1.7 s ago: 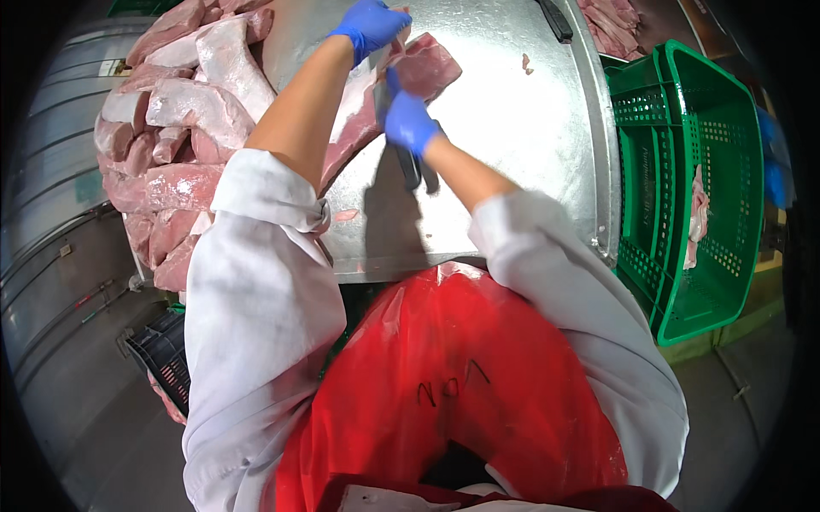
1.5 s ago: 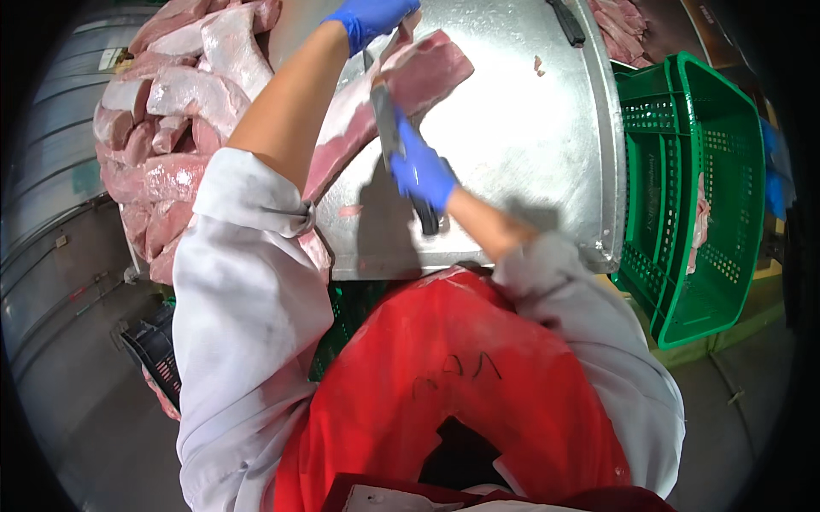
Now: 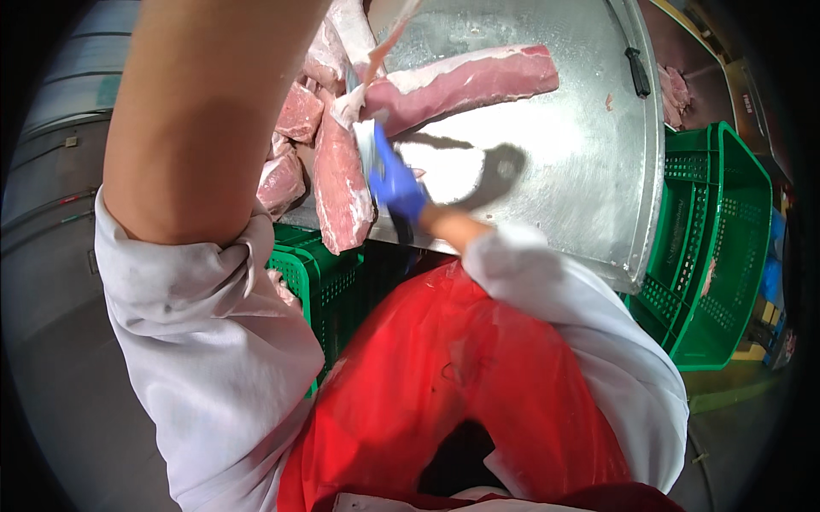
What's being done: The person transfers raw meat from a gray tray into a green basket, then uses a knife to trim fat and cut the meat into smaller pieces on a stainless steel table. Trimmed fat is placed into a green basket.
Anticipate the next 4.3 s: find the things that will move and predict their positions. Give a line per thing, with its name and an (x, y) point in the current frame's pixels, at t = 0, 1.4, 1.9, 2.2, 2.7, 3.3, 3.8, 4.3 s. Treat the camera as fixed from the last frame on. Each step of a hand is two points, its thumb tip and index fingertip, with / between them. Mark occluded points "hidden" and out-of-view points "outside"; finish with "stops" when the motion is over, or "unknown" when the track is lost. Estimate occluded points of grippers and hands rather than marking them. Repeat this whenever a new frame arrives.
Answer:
large black-handled knife: (372, 160) (592, 201) (516, 81) (695, 101) (748, 269) (592, 110) (640, 154) (566, 118)
long pork loin: (448, 84) (448, 84) (448, 84) (448, 84) (472, 106) (497, 128) (523, 132) (501, 131)
white strip of fat: hidden (566, 146) (507, 155) (615, 118) (734, 252) (717, 261) stops
short fat-edged pork piece: (278, 179) (263, 196) (253, 191) stops
right hand: (374, 162)/(382, 126) (590, 221)/(597, 188) (510, 91)/(515, 72) (690, 110)/(694, 110) (724, 271)/(740, 265) (583, 115)/(600, 91) (632, 158)/(657, 135) (565, 121)/(570, 91)

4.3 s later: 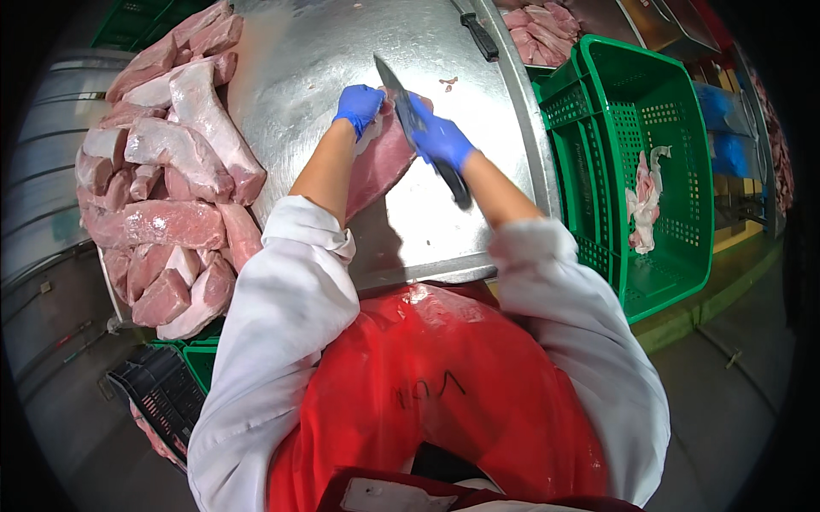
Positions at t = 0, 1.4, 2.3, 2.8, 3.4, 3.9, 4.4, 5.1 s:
large black-handled knife: (418, 128) (387, 158) (356, 241) (312, 225) (374, 294) (336, 251) (355, 260) (415, 274)
long pork loin: (372, 166) (355, 176) stops
pink strip of meat trimming: (382, 102) (377, 100) (323, 137) (251, 186) (190, 410) (226, 399) (266, 385) (266, 385)
left hand: (385, 96)/(386, 106) (369, 63)/(373, 69) (241, 69)/(248, 68) (81, 215)/(82, 223) (142, 489)/(143, 483) (214, 340)/(196, 338) (242, 317)/(226, 311) (325, 236)/(313, 217)
right hand: (415, 133)/(414, 98) (386, 164)/(381, 123) (366, 254)/(352, 213) (313, 231)/(300, 195) (387, 301)/(355, 272) (339, 261)/(321, 227) (355, 270)/(338, 228) (425, 298)/(414, 247)

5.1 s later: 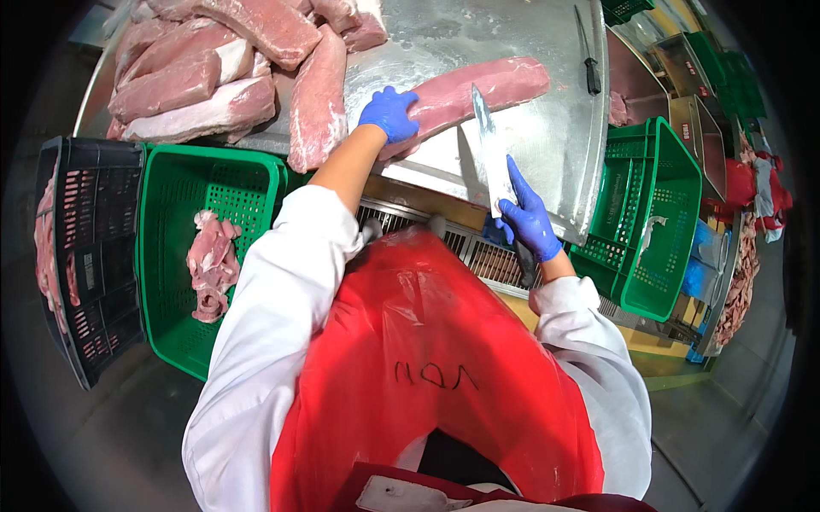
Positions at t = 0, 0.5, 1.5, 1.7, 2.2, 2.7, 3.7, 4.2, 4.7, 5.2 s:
large black-handled knife: (500, 182) (427, 130) (480, 90) (478, 143) (552, 195) (578, 223) (526, 130) (546, 160) (568, 180) (524, 73)
long pork loin: (455, 97) (455, 97) (463, 90) (456, 101) (530, 88) (533, 87) hidden hidden hidden hidden
pork loin with fat layer: (318, 100) (318, 100) (318, 100) (318, 100) (318, 100) (318, 100) (318, 100) (327, 104) (468, 91) (489, 80)
left hand: (414, 116)/(410, 96) (383, 117)/(380, 112) (428, 136)/(431, 86) (435, 118)/(420, 85) (611, 9)/(598, 16) (547, 67)/(533, 61) (190, 222)/(177, 209) (340, 94)/(320, 86) (451, 75)/(439, 62) (490, 76)/(493, 45)
right hand: (499, 205)/(509, 161) (427, 137)/(435, 101) (480, 96)/(488, 66) (481, 159)/(484, 121) (547, 218)/(564, 186) (570, 239)/(586, 218) (524, 158)/(535, 128) (543, 187)/(559, 157) (558, 195)/(573, 180) (521, 71)/(538, 58)

